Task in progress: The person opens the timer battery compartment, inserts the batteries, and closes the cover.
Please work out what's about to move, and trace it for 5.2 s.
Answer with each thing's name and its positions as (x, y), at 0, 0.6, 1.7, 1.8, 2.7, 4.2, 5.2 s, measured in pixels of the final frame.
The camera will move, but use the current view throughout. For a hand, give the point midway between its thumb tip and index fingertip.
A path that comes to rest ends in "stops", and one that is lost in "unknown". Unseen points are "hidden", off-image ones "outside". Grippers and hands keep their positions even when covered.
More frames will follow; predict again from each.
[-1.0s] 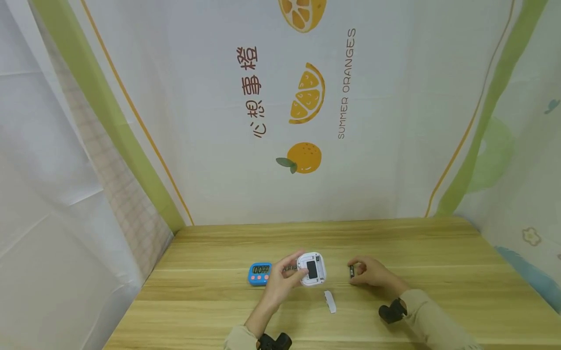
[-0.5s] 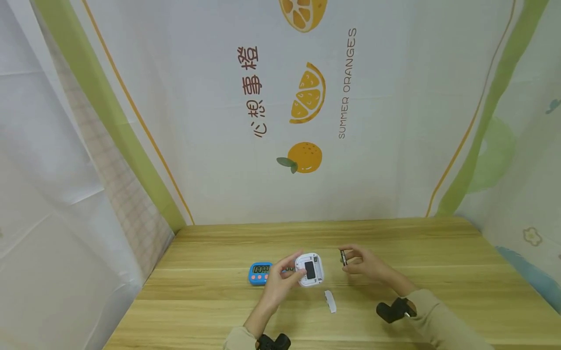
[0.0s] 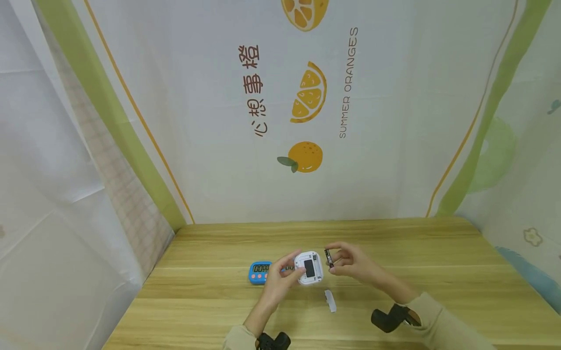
small black battery: (329, 258) (322, 268) (326, 271) (326, 271) (326, 270) (318, 263) (319, 265)
white battery cover: (330, 300) (330, 300) (330, 300) (330, 300) (330, 300) (330, 301) (338, 278)
right hand: (323, 260) (318, 269) (318, 271) (318, 272) (319, 265) (324, 303) (330, 270)

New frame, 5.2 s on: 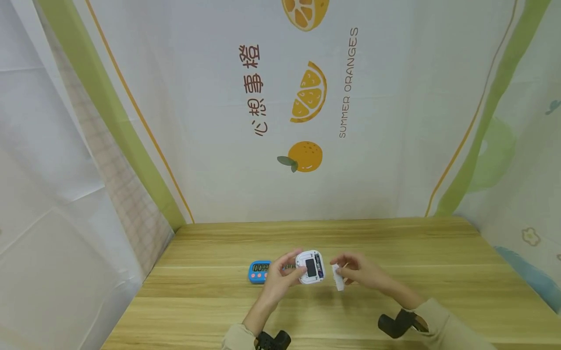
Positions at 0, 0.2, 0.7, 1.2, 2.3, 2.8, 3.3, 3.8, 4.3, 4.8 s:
white digital timer: (310, 266) (312, 268) (316, 269) (317, 271) (318, 271) (314, 264) (322, 256) (322, 261) (325, 260) (328, 264)
white battery cover: (337, 277) (334, 270) (327, 268) (328, 270) hidden hidden hidden hidden hidden hidden
left hand: (300, 260) (302, 262) (306, 262) (309, 264) (308, 263) (304, 259) (301, 259) (312, 262) (312, 260) (320, 266)
right hand: (330, 269) (327, 261) (321, 260) (322, 261) (321, 267) (320, 270) (325, 257) (325, 266) (329, 261) (330, 265)

